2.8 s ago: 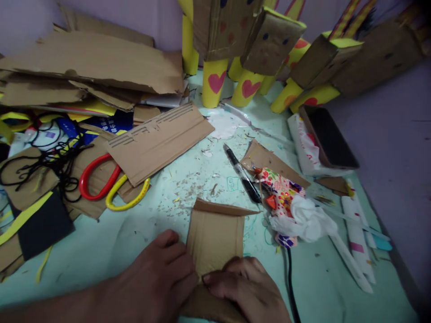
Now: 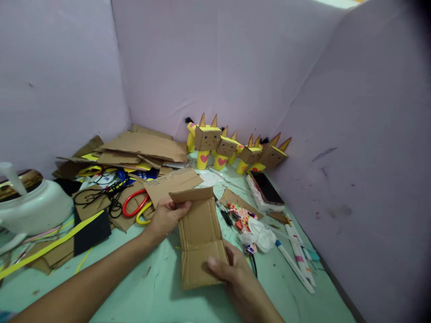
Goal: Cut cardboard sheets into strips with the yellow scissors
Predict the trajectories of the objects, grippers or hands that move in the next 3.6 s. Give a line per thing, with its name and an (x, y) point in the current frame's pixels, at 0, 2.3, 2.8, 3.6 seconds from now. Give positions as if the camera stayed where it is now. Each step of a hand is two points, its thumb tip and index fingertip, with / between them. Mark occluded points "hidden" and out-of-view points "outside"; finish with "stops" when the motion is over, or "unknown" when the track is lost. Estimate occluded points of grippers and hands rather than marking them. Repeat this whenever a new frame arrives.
creased cardboard piece: (200, 239) (207, 217) (196, 231) (191, 229)
yellow and red scissors: (143, 205) (169, 205) (169, 208) (167, 201)
left hand: (192, 198)/(191, 202) (187, 202)/(180, 195) (189, 209)/(183, 200) (186, 200)/(180, 196)
right hand: (214, 258)/(208, 236) (214, 210)/(208, 207) (201, 220)/(193, 212) (192, 243)/(185, 222)

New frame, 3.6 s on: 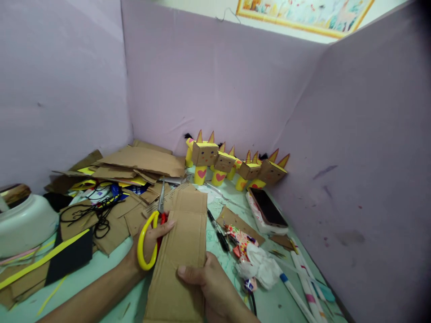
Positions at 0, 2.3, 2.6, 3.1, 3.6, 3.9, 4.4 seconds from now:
creased cardboard piece: (180, 256) (259, 208) (262, 206) (262, 207) (259, 208) (248, 213) (242, 214)
yellow and red scissors: (158, 221) (186, 246) (186, 248) (186, 250) (185, 250) (184, 248) (181, 249)
left hand: (176, 220)/(172, 215) (192, 253)/(199, 236) (185, 258)/(194, 234) (169, 263)/(190, 240) (168, 269)/(186, 249) (166, 259)/(183, 245) (161, 263)/(178, 248)
right hand: (178, 275)/(174, 247) (235, 222)/(244, 208) (234, 223)/(245, 208) (233, 225)/(246, 208) (232, 226)/(243, 209) (220, 234)/(237, 214) (220, 232)/(228, 214)

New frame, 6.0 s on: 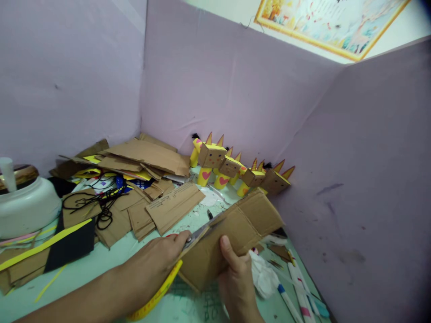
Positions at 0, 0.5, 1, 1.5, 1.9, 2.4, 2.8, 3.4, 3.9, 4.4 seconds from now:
creased cardboard piece: (228, 238) (230, 237) (227, 240) (233, 238) (228, 244) (227, 245) (224, 248) (219, 253) stops
yellow and red scissors: hidden hidden (183, 249) (192, 239) (190, 246) (192, 247) (191, 247) (196, 242) (197, 242) hidden
right hand: (227, 235)/(232, 220) (224, 240)/(228, 225) (224, 236)/(224, 226) (220, 239)/(228, 225) (253, 227)/(251, 212) (245, 228)/(247, 215) (243, 229)/(245, 216) (237, 232)/(238, 217) stops

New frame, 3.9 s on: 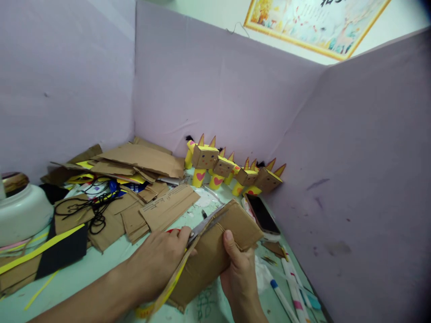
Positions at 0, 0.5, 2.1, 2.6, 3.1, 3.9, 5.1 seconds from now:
creased cardboard piece: (211, 253) (211, 253) (201, 262) (196, 295) (222, 225) (225, 214) (263, 207)
yellow and red scissors: (189, 242) hidden hidden (174, 215) (156, 214) (173, 226) hidden
right hand: (228, 232)/(233, 216) (226, 233)/(232, 216) (214, 230)/(216, 213) (191, 262)/(184, 249) (205, 236)/(203, 221) (223, 220)/(217, 214) (253, 216)/(251, 209)

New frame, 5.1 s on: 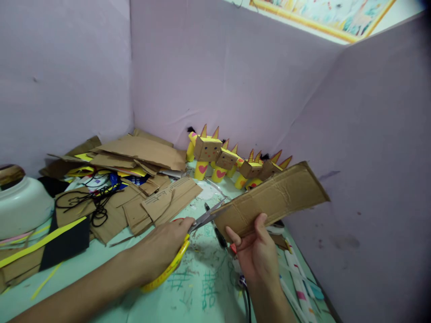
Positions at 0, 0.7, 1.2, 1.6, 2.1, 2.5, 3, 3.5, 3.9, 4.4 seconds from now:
creased cardboard piece: (269, 200) (270, 201) (258, 204) (252, 204) (255, 219) (249, 222) (249, 223) (246, 227) stops
yellow and red scissors: hidden (188, 234) (187, 231) (185, 232) (184, 237) (186, 236) (187, 239) (189, 239) (190, 239) (193, 243)
right hand: (259, 210)/(256, 202) (259, 209)/(255, 202) (247, 211)/(239, 204) (243, 212)/(237, 206) (250, 213)/(256, 202) (241, 219)/(254, 206) (243, 219)/(252, 206) (235, 223)/(245, 210) (229, 228)/(238, 214) (231, 228)/(235, 216)

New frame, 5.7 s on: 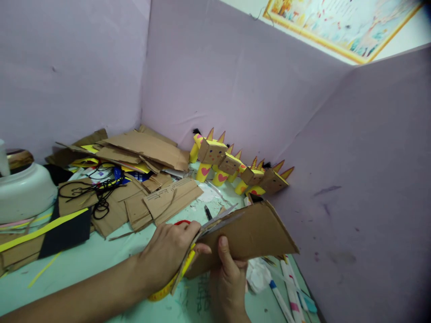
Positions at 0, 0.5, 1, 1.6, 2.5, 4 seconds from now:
creased cardboard piece: (239, 238) (231, 235) (228, 243) (226, 244) (226, 245) (203, 257)
yellow and red scissors: (196, 240) (188, 236) (194, 239) (193, 238) (198, 235) (181, 223)
left hand: (207, 246)/(195, 239) (199, 244)/(189, 238) (205, 253)/(202, 235) (204, 255)/(193, 243) (214, 255)/(197, 237) (201, 213)/(186, 229)
right hand: (222, 236)/(222, 226) (239, 229)/(245, 215) (234, 231)/(232, 218) (233, 232)/(229, 222) (228, 234)/(220, 227) (211, 234)/(209, 218)

